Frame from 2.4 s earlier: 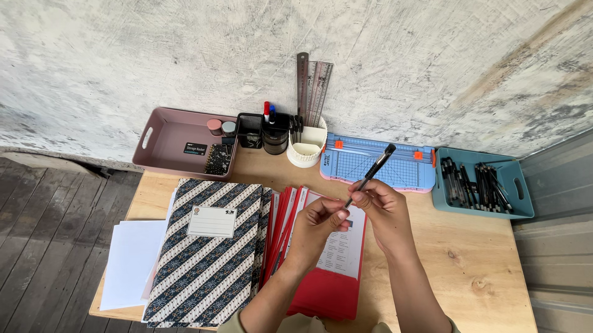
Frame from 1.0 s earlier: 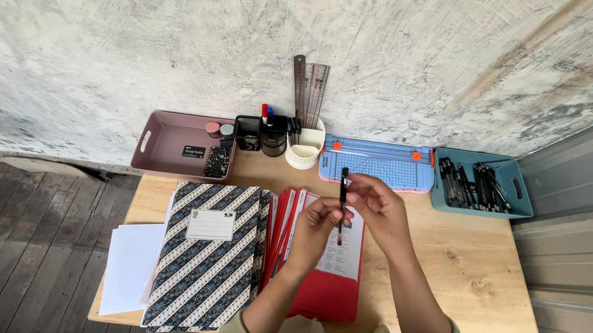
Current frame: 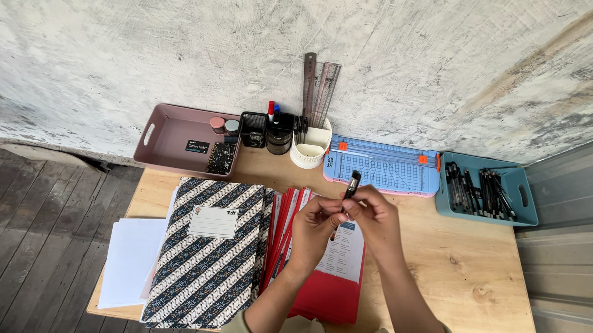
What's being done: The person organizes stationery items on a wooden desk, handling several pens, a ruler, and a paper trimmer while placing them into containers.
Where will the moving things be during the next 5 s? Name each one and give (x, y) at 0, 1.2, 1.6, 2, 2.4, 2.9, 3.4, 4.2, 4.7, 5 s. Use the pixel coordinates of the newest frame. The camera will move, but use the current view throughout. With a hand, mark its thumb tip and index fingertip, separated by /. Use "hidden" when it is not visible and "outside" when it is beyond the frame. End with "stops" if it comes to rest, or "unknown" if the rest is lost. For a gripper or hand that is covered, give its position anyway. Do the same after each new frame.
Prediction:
black capped pen: (346, 203) (302, 184) (306, 162) (307, 132) (300, 123) (301, 123) (319, 130) (320, 134) (320, 132) (324, 129)
left hand: (346, 216)/(341, 206) (298, 174)/(294, 171) (307, 163)/(300, 159) (287, 131)/(281, 120) (302, 117)/(300, 101) (301, 111)/(292, 99) (304, 116)/(297, 105) (303, 122)/(294, 112) (300, 121)/(292, 111) (291, 122)/(285, 115)
right hand: (346, 204)/(345, 199) (313, 197)/(308, 195) (303, 159)/(306, 147) (310, 119)/(312, 109) (303, 112)/(308, 105) (301, 121)/(300, 113) (318, 122)/(319, 116) (324, 123)/(324, 118) stops

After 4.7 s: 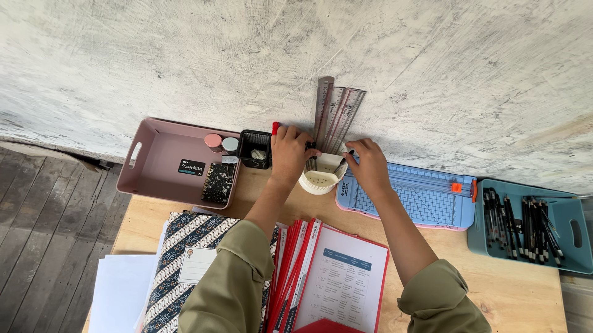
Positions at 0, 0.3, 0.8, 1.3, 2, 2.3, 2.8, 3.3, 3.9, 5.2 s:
black capped pen: hidden hidden hidden hidden hidden (471, 233) (513, 257) (516, 313) (400, 329) (330, 319)
left hand: (319, 153)/(309, 141) (308, 159)/(301, 150) (393, 274)/(396, 271) (507, 261)/(507, 256) (490, 237)/(486, 231) (495, 241)/(487, 234) (523, 266)/(523, 259) outside/(503, 323) outside (321, 323)/(335, 308)
right hand: (345, 155)/(348, 146) (348, 159)/(351, 151) (413, 273)/(414, 268) (515, 268)/(516, 263) (473, 235)/(476, 239) (472, 236)/(477, 241) (518, 300)/(514, 298) (523, 320)/(521, 306) outside/(406, 317) outside

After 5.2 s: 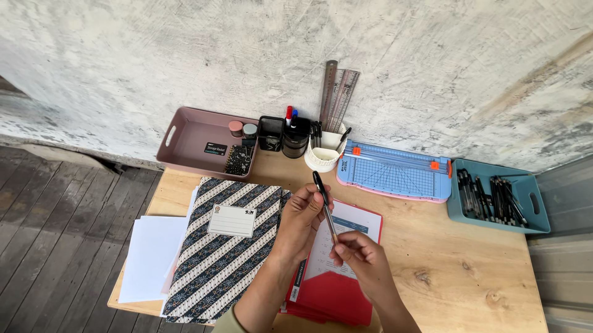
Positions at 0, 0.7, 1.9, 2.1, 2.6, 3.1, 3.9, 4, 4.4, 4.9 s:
black capped pen: (325, 207) (336, 222) (353, 243) (345, 237) (342, 233) (344, 196) (354, 185) (354, 185) (340, 185) (331, 194)
left hand: (319, 195)/(328, 191) (323, 198)/(334, 192) (356, 235)/(359, 231) (345, 226)/(355, 226) (343, 224)/(353, 224) (336, 213)/(338, 202) (328, 210)/(330, 208) (325, 211)/(330, 210) (315, 212)/(318, 206) (307, 217)/(312, 217)
right hand: (339, 247)/(334, 243) (338, 237)/(337, 229) (363, 190)/(361, 187) (356, 207)/(352, 193) (345, 208)/(342, 197) (345, 202)/(346, 187) (340, 203)/(338, 198) (340, 202)/(339, 196) (322, 211)/(322, 208) (344, 186)/(345, 172)

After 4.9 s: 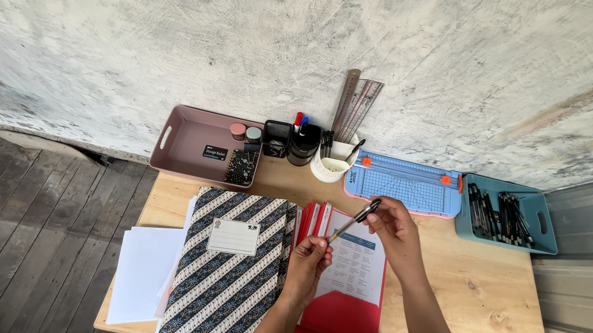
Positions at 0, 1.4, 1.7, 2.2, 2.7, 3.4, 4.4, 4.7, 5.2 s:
black capped pen: (353, 221) (353, 153) (355, 150) (361, 142) (359, 143) (358, 142) (366, 151) stops
left hand: (323, 242)/(328, 241) (328, 243)/(336, 239) (328, 230)/(334, 222) (357, 140)/(363, 131) (360, 139)/(358, 138) (359, 138)/(359, 132) (418, 259)/(417, 252) (482, 269)/(481, 261) (509, 246)/(507, 232)
right hand: (371, 216)/(373, 201) (358, 148)/(364, 144) (363, 147)/(368, 140) (365, 143)/(368, 136) (365, 140)/(367, 136) (364, 141)/(365, 135) (417, 264)/(416, 259) (477, 270)/(477, 264) (485, 227)/(488, 223)

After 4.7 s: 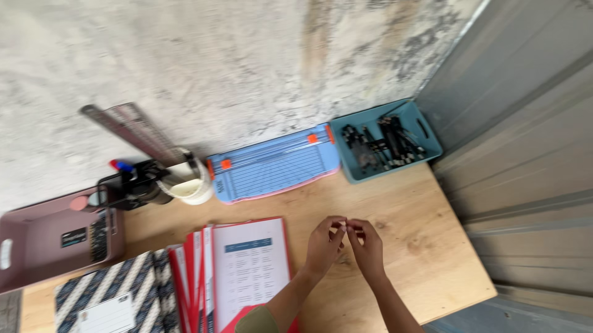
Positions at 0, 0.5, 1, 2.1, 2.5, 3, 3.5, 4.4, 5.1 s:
black capped pen: hidden hidden (364, 157) (330, 251) (279, 274) (189, 302) (168, 304) (153, 305) (140, 302)
left hand: (345, 228)/(345, 219) (375, 185)/(370, 172) (366, 219)/(364, 212) (327, 244)/(337, 227) (276, 296)/(278, 288) (181, 332)/(195, 325) (158, 332)/(170, 332) (143, 307)/(151, 297) (95, 312)/(114, 285)
right hand: (349, 227)/(349, 221) (370, 167)/(372, 163) (361, 169)/(369, 170) (342, 238)/(342, 230) (285, 262)/(285, 257) (181, 329)/(182, 319) (158, 325)/(162, 312) (162, 319)/(161, 302) (180, 309)/(178, 302)

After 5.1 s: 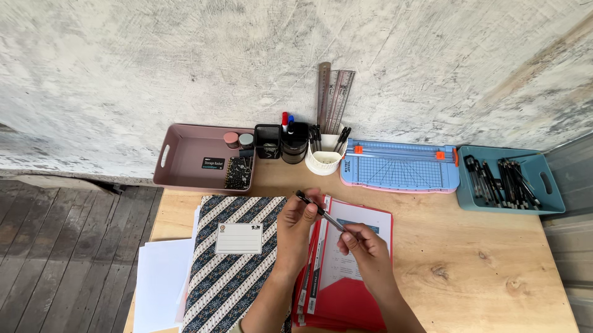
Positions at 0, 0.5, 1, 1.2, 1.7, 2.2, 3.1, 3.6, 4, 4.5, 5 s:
black capped pen: (325, 216) (354, 214) (346, 215) (346, 215) (355, 218) (340, 216) (339, 225) (340, 236) (328, 230) (344, 251) (324, 225)
left hand: (315, 205)/(318, 193) (332, 225)/(327, 218) (330, 226)/(321, 223) (331, 227)/(323, 223) (335, 228)/(335, 220) (316, 218)/(318, 210) (346, 231)/(336, 220) (342, 238)/(337, 223) (334, 235)/(337, 228) (335, 234)/(342, 228) (310, 215)/(314, 207)
right hand: (346, 235)/(339, 230) (345, 222)/(343, 212) (398, 203)/(392, 197) (396, 204)/(393, 194) (372, 217)/(369, 208) (384, 218)/(382, 213) (347, 229)/(346, 220) (344, 224)/(342, 224) (333, 234)/(334, 221) (341, 225)/(335, 218) (337, 248)/(340, 236)

